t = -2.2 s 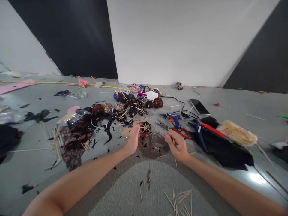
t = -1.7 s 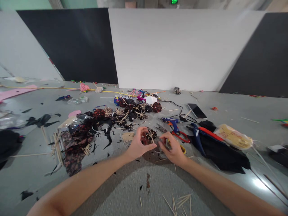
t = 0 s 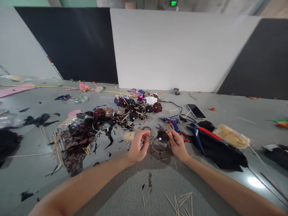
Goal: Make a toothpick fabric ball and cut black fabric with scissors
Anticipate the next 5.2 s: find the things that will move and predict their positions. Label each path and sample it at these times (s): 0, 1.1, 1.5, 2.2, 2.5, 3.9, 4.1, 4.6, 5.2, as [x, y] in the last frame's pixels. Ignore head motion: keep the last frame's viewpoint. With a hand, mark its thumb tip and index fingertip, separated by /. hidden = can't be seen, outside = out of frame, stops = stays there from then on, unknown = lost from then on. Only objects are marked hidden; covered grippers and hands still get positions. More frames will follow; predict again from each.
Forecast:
black fabric toothpick ball: [163, 136] [154, 109] [149, 115] stops
black fabric sheet: [222, 151] [222, 151] [222, 151] [222, 151] [222, 151] [222, 151] [234, 165] [219, 142] [257, 125]
left hand: [148, 140]/[151, 133] [145, 135]/[147, 132] [145, 136]/[148, 132] [145, 137]/[148, 134] [144, 143]/[149, 145] [146, 150]/[145, 152] [146, 151]/[145, 153] [147, 151]/[147, 155] [146, 151]/[147, 155]
right hand: [169, 134]/[166, 137] [157, 110]/[159, 112] [154, 111]/[154, 113] [157, 106]/[155, 104] [143, 99]/[141, 97] [192, 142]/[192, 137] [195, 141]/[192, 138] [221, 118]/[219, 116] outside

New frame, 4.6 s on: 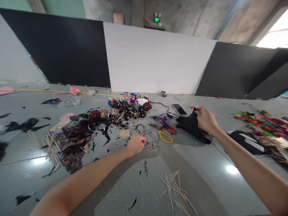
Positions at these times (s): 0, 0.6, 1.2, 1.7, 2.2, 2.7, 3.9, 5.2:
black fabric sheet: [193, 127] [208, 110] [191, 110] [160, 134] [164, 134] [168, 131] [169, 130] [167, 137]
left hand: [141, 144]/[142, 147] [141, 144]/[142, 147] [141, 142]/[144, 145] [147, 135]/[144, 122] [149, 134]/[145, 138] [139, 125]/[141, 132] [149, 133]/[143, 138] [148, 132]/[143, 138]
right hand: [196, 112]/[195, 111] [243, 74]/[241, 73] [212, 68]/[212, 67] [149, 120]/[147, 119] [150, 123]/[147, 122] [154, 122]/[150, 123] [156, 125]/[155, 127] [155, 145]/[161, 146]

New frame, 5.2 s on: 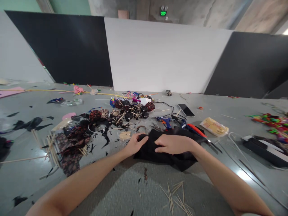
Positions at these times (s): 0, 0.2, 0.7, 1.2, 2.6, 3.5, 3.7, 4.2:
black fabric sheet: [166, 154] [165, 154] [167, 155] [166, 154] [173, 141] stops
thin pale ring: [142, 130] [142, 130] [142, 130] [141, 131] [148, 137] [148, 134] stops
left hand: [149, 136]/[144, 142] [148, 137]/[145, 143] [149, 140]/[144, 147] [149, 139]/[150, 145] [141, 129]/[146, 128] [145, 131]/[147, 127] stops
right hand: [156, 151]/[163, 152] [157, 150]/[163, 150] [152, 134]/[152, 137] [145, 136]/[145, 136] [149, 145]/[147, 144] [143, 143]/[141, 142] [142, 143]/[140, 142] [137, 147]/[136, 149]

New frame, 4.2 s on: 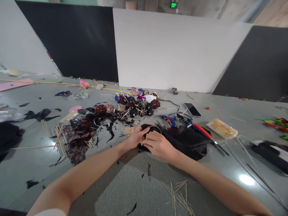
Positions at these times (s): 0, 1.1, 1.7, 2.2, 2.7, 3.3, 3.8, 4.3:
black fabric sheet: [179, 141] [174, 146] [180, 146] [192, 152] [194, 168] [199, 174] [196, 148] [190, 144]
thin pale ring: [154, 131] [155, 134] [160, 136] [166, 146] [197, 209] outside [196, 136] [185, 135]
yellow and red handled scissors: hidden hidden hidden [172, 129] [170, 132] [170, 133] [177, 128] [188, 121]
left hand: [152, 128]/[154, 125] [153, 128]/[153, 127] [159, 131]/[162, 128] [165, 141]/[170, 138] [189, 197]/[201, 200] [188, 207]/[203, 208] [197, 124]/[208, 120] [185, 122]/[195, 118]
right hand: [143, 144]/[142, 145] [167, 134]/[166, 134] [173, 127]/[173, 130] [173, 133]/[170, 132] [175, 137]/[172, 136] [176, 142]/[176, 132] unknown

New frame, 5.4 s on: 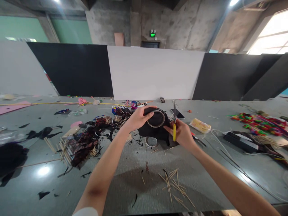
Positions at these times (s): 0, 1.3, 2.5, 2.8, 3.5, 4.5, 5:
black fabric sheet: [158, 128] [156, 131] [161, 126] [159, 130] [161, 133] [161, 139] [160, 139]
thin pale ring: [156, 118] [154, 120] [150, 117] [149, 117] [147, 118] [152, 128] [151, 128]
yellow and red handled scissors: [174, 122] [169, 123] [179, 120] [179, 120] [180, 126] [174, 129] [172, 129]
left hand: [156, 113]/[159, 109] [155, 116]/[159, 109] [150, 112]/[152, 103] [149, 112]/[152, 104] [147, 114]/[152, 107] [151, 125]/[160, 116] [151, 125]/[160, 117]
right hand: [162, 127]/[170, 126] [158, 128]/[166, 126] [170, 127]/[174, 126] [171, 126]/[178, 124] [175, 127]/[182, 121] [176, 129]/[181, 129] unknown

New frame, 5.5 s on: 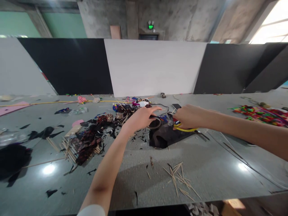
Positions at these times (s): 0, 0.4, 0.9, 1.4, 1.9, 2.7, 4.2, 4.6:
black fabric sheet: [166, 135] [165, 134] [163, 132] [160, 129] [156, 126] [151, 124] stops
thin pale ring: [154, 122] [154, 122] [153, 118] [153, 114] [151, 109] [148, 106] stops
yellow and red handled scissors: [176, 124] [175, 124] [172, 124] [171, 123] [170, 121] [167, 122] [175, 121] [167, 120]
left hand: [154, 119]/[164, 110] [155, 118]/[163, 108] [153, 114]/[159, 102] [152, 110]/[154, 97] [149, 105]/[148, 93] [143, 100]/[139, 89] stops
right hand: [172, 127]/[179, 122] [171, 129]/[176, 122] [171, 127]/[178, 123] [166, 125]/[175, 117] [165, 122]/[175, 116] [163, 125]/[171, 121] [169, 123]/[176, 116] [162, 122]/[171, 117]

